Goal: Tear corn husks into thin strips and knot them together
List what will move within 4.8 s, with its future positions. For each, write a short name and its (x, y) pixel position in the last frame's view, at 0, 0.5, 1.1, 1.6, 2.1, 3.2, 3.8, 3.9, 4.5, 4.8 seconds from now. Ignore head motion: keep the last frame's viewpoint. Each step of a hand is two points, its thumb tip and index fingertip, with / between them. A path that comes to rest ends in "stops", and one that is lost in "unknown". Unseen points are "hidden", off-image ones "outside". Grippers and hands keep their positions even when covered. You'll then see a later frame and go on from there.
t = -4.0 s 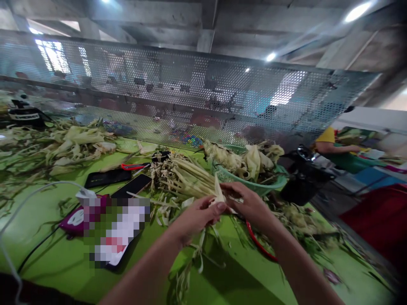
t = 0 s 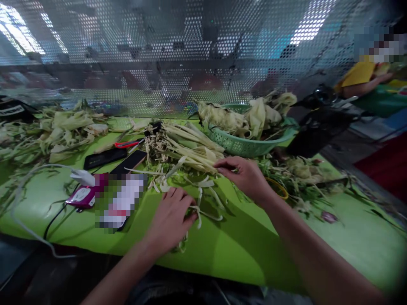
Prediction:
pale corn husk piece: (205, 182) (207, 183) (254, 176) (215, 163) (212, 161) (188, 159) (186, 158) (188, 158) (191, 161) (192, 159)
knotted corn husk strips: (196, 212) (183, 213) (198, 197) (203, 212) (202, 216) stops
left hand: (193, 214)/(194, 208) (183, 215)/(182, 212) (198, 196)/(199, 196) (213, 192)/(212, 190) (204, 174)/(207, 170) (199, 171)/(199, 167) (198, 170)/(196, 172) (199, 171)/(197, 174) (201, 172)/(197, 175) (203, 172)/(199, 175)
right hand: (220, 169)/(214, 167) (215, 181)/(211, 178) (276, 160)/(270, 163) (215, 170)/(217, 167) (220, 165)/(223, 164) (201, 183)/(205, 187) (206, 179)/(206, 177) (205, 180)/(203, 177) (205, 182)/(201, 181) (203, 181)/(205, 182)

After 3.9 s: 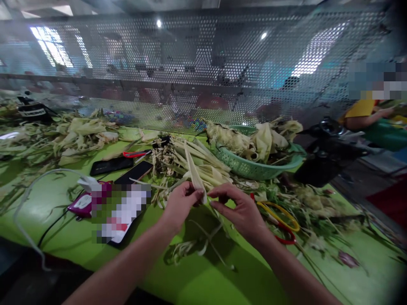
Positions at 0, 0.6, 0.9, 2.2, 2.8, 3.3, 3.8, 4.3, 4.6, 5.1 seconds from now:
pale corn husk piece: (195, 176) (198, 179) (200, 177) (201, 179) (209, 178) (203, 180) (213, 179) (208, 178) (201, 178) (204, 177)
left hand: (206, 190)/(203, 192) (207, 192)/(203, 194) (210, 192)/(204, 195) (211, 197)/(205, 194) (214, 199)/(207, 194) (211, 198)/(205, 192) stops

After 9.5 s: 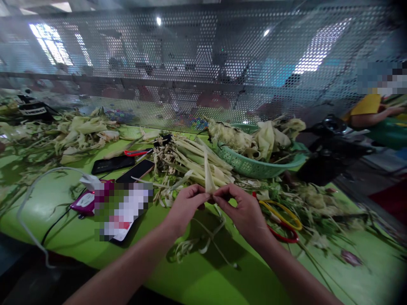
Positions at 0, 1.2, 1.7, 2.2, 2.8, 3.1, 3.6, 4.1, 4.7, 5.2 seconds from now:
pale corn husk piece: (209, 180) (208, 181) (207, 182) (208, 182) (209, 186) (205, 184) (210, 185) (208, 184) (218, 191) (220, 192)

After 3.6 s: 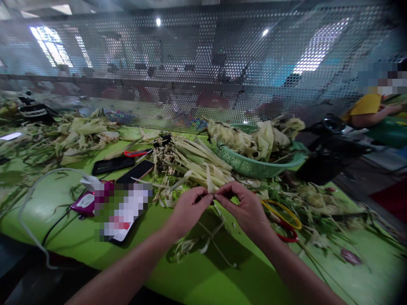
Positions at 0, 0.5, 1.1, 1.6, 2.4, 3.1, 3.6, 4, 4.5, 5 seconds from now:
pale corn husk piece: (210, 185) (207, 184) (218, 191) (220, 192) (204, 187) (197, 185) (199, 187) stops
large red-handled scissors: (269, 219) (269, 219) (269, 219) (269, 219) (260, 210) (310, 217) (246, 220) (235, 217) (254, 214) (259, 209)
left hand: (212, 195)/(212, 204) (209, 195)/(210, 201) (211, 196)/(212, 200) (212, 195)/(210, 197) (204, 189)/(202, 193) (199, 184)/(197, 188) (201, 184)/(199, 189) (203, 186)/(201, 190) (202, 185)/(200, 191) (207, 190)/(204, 193)
right hand: (216, 195)/(218, 197) (214, 196)/(214, 196) (215, 194)/(218, 196) (214, 194)/(216, 194) (280, 222)/(266, 207) (294, 226)/(288, 197) (239, 230)/(229, 197) (226, 225)/(218, 200) (238, 217)/(237, 205) (267, 213)/(259, 196)

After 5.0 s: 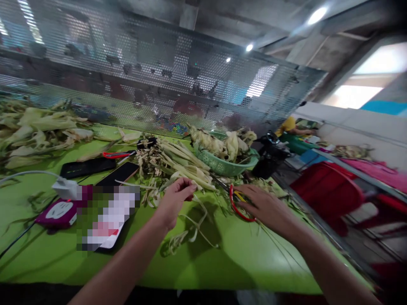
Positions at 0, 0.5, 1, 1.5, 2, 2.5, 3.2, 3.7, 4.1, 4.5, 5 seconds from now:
pale corn husk piece: (194, 186) (234, 220) (221, 205) (216, 204) (218, 213) (209, 198) (215, 186) (211, 187) (209, 191) stops
knotted corn husk strips: (193, 229) (193, 229) (193, 229) (193, 229) (197, 226) (200, 210) (207, 192) (204, 192) (204, 194) (200, 194) (199, 190)
large red-handled scissors: (234, 199) (238, 200) (243, 201) stops
left hand: (198, 187)/(195, 189) (238, 223)/(242, 225) (225, 210)/(223, 211) (214, 203)/(211, 204) (187, 231)/(189, 231) (189, 216)/(193, 217) (214, 194)/(214, 191) (209, 192)/(208, 190) (208, 193)/(206, 193) (207, 189)/(202, 192) (207, 187)/(202, 189)
right hand: (239, 201)/(233, 189) (217, 196)/(216, 190) (220, 181)/(214, 181) (217, 205)/(217, 207) (223, 218)/(222, 218) (213, 203)/(210, 201) (219, 186)/(217, 188) (217, 187)/(216, 191) (213, 190)/(213, 195) (211, 192)/(211, 193) (206, 198)/(200, 195)

